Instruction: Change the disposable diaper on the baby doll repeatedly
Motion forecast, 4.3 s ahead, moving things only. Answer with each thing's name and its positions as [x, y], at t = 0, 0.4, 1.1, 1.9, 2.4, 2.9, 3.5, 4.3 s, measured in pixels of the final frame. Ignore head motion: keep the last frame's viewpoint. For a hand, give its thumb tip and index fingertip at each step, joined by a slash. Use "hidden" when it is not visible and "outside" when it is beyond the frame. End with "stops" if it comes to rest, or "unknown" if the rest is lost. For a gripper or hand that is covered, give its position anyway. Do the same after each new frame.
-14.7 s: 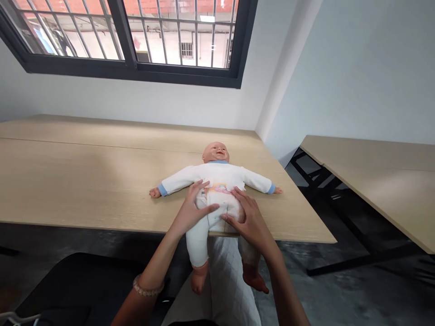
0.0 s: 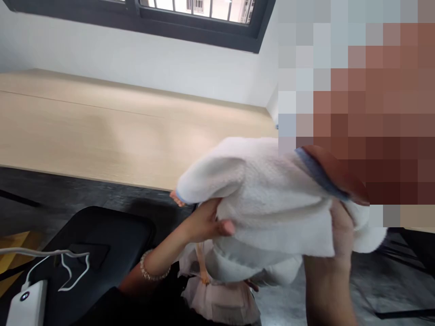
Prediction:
baby doll in white outfit: [275, 213] [237, 179] [228, 156] [226, 152] stops
left hand: [241, 222]/[242, 190] [217, 158]/[219, 151] [221, 141]/[221, 141] [219, 143]/[220, 143] [219, 145]/[220, 145] [217, 142]/[220, 145] [220, 194]/[209, 158] [190, 214]/[192, 210]
right hand: [309, 184]/[308, 171] [268, 155]/[275, 148] [245, 139]/[243, 137] [235, 140]/[230, 142] unknown

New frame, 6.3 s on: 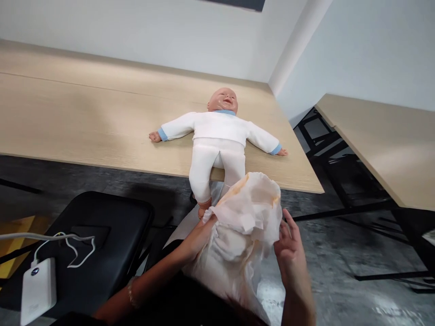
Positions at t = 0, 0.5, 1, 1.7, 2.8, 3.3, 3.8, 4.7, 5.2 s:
white disposable diaper: [239, 237] [226, 238] [217, 243] [212, 251] [207, 251] [217, 246] [214, 250] [222, 233] [218, 232]
left hand: [221, 211]/[227, 210] [212, 216]/[217, 199] [196, 198]/[200, 201] [179, 207]/[176, 210] [201, 211]/[198, 213] [206, 256]/[210, 254] [222, 231]/[224, 208] [211, 193]/[206, 186] [220, 203]/[213, 192]
right hand: [284, 249]/[282, 209] [248, 219]/[248, 209] [259, 219]/[260, 217] [262, 223]/[260, 226] [208, 220]/[208, 222] [231, 207]/[230, 206] [217, 205]/[217, 205] [253, 227]/[255, 224] [242, 199]/[243, 202]

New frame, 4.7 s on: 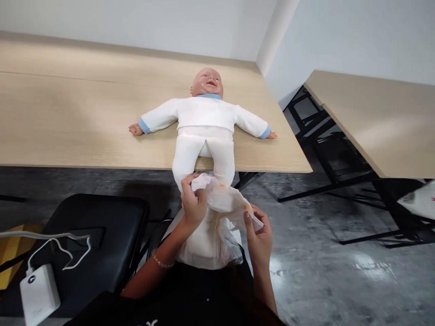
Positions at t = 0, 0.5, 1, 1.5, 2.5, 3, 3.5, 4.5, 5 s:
white disposable diaper: [213, 222] [210, 222] [214, 221] [213, 218] [217, 219] [217, 220] [222, 217] [231, 220] [231, 225]
left hand: [202, 184]/[197, 177] [211, 193]/[204, 182] [208, 187]/[207, 188] [206, 181]/[206, 183] [208, 181]/[205, 188] [210, 180]/[208, 180] [221, 178]/[219, 177] [237, 197]/[229, 187] [228, 203]/[222, 191]
right hand: [246, 212]/[248, 209] [234, 186]/[236, 189] [239, 198]/[243, 187] [223, 221]/[237, 216] [263, 189]/[258, 188] [255, 207]/[229, 203] [240, 219]/[239, 203] [237, 200]/[248, 187] [237, 212]/[246, 195]

